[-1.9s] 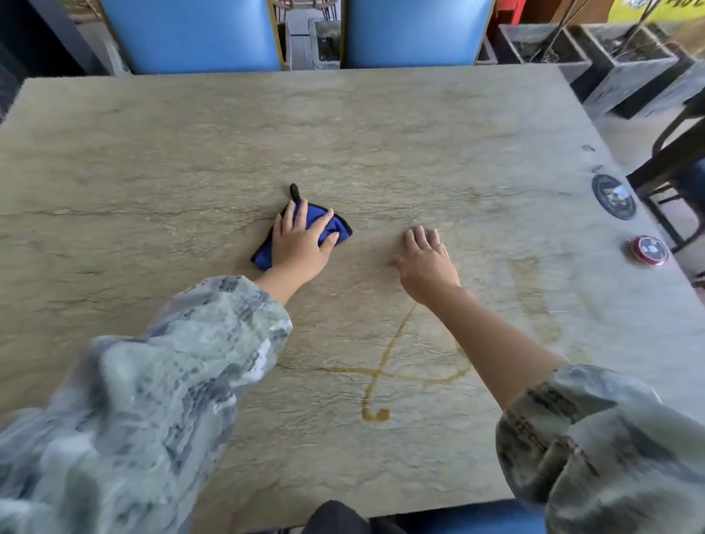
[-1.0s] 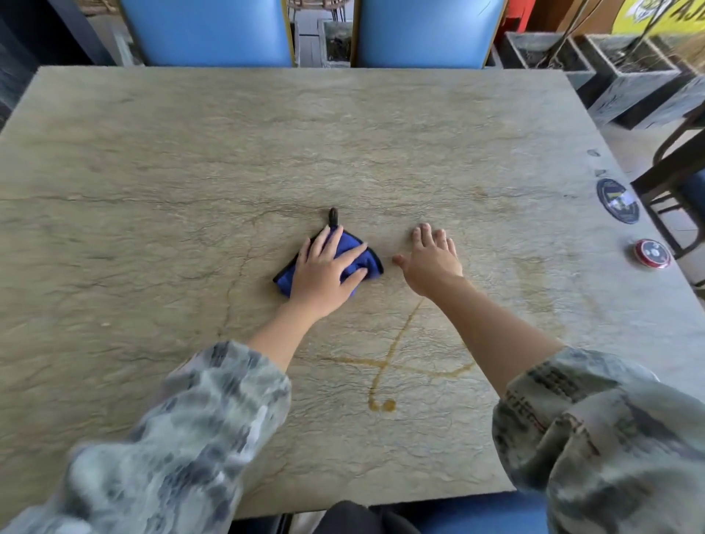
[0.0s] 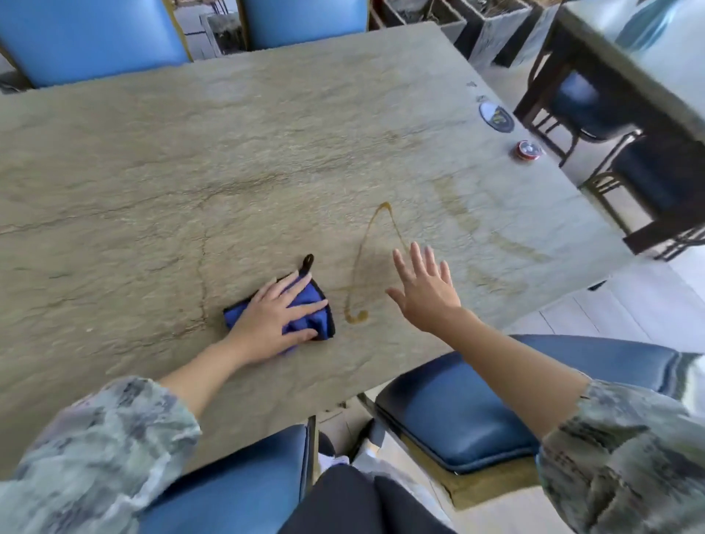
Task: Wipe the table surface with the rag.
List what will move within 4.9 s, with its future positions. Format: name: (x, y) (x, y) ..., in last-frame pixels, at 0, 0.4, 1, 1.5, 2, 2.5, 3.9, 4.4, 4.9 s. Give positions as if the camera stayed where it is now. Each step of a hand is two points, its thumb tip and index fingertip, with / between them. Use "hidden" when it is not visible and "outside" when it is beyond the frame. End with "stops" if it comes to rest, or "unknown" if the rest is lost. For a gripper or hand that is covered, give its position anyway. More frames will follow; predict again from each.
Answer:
blue rag with black trim: (282, 310) (322, 316) (335, 319) (347, 281) (337, 305) (341, 223) (385, 216) (435, 203) (421, 165)
left hand: (315, 328)/(324, 301) (355, 336)/(362, 305) (367, 335)/(374, 308) (380, 288)/(378, 267) (368, 314)/(372, 291) (373, 217)/(356, 204) (415, 212)/(401, 200) (467, 204)/(453, 192) (451, 162)/(435, 152)
right hand: (390, 285)/(401, 248) (409, 304)/(437, 276) (410, 304)/(437, 276) (410, 303)/(437, 277) (414, 272)/(436, 248) (430, 236)/(417, 209) (522, 198)/(514, 189) stops

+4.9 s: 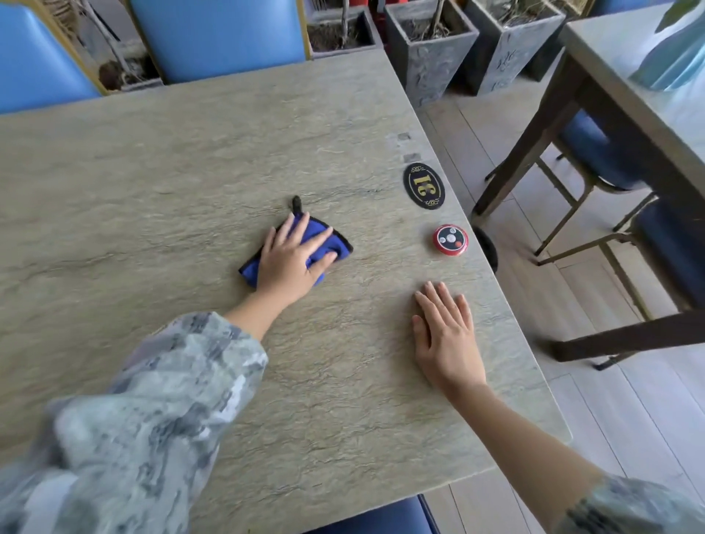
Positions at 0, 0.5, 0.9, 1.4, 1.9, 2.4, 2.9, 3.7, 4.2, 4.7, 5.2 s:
blue rag with black trim: (296, 252) (364, 313) (322, 319) (400, 324) (223, 379) (54, 522) (223, 496) (448, 362) (414, 325) (246, 470) (288, 456)
left hand: (333, 252)/(326, 232) (402, 329)/(404, 305) (361, 329)/(360, 302) (441, 344)/(439, 318) (262, 383)/(262, 352) outside/(123, 480) outside/(284, 491) (494, 382)/(494, 349) (454, 330)/(443, 303) (290, 483)/(298, 438) (322, 502)/(347, 458)
right hand: (419, 316)/(419, 294) (451, 323)/(447, 290) (474, 327)/(464, 308) (480, 349)/(478, 321) (413, 363)/(436, 336) (293, 415)/(309, 372) (450, 396)/(465, 361) (526, 380)/(517, 345) (526, 378)/(519, 345) (474, 399)/(488, 362) (462, 402)/(479, 365)

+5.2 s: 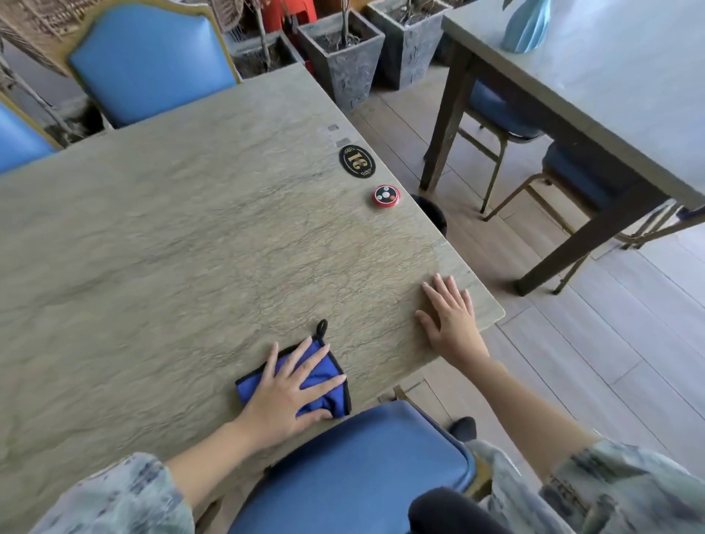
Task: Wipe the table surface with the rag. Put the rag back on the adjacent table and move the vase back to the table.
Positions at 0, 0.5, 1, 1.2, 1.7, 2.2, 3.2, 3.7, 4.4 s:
blue rag with black trim: (295, 382) (378, 336) (393, 323) (428, 318) (447, 310) (651, 216) (598, 74) (583, 93) (587, 93)
left hand: (330, 408)/(341, 372) (389, 324)/(379, 293) (400, 339)/(371, 329) (422, 330)/(417, 338) (419, 343)/(400, 328) (554, 245)/(528, 223) (545, 94)/(538, 93) (531, 78)/(526, 74) (509, 55)/(493, 41)
right hand: (419, 309)/(426, 280) (443, 317)/(435, 301) (468, 325)/(459, 320) (442, 314)/(444, 299) (470, 299)/(456, 288) (645, 208)/(629, 186) (625, 61)/(614, 57) (612, 95)/(607, 85) (527, 26)/(554, 6)

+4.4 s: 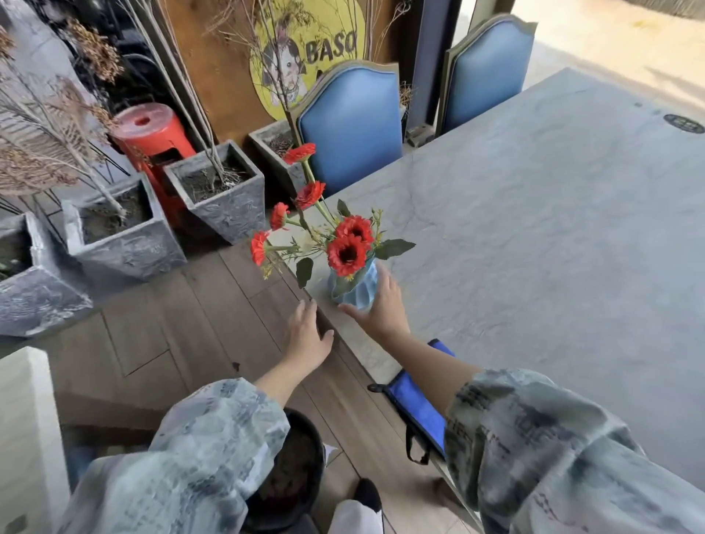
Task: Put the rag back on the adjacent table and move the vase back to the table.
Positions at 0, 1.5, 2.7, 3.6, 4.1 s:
light blue vase with red flowers: (355, 283) (338, 529) hidden outside outside
left hand: (329, 326)/(310, 298) outside unknown
right hand: (338, 305)/(378, 263) outside/(360, 503) unknown

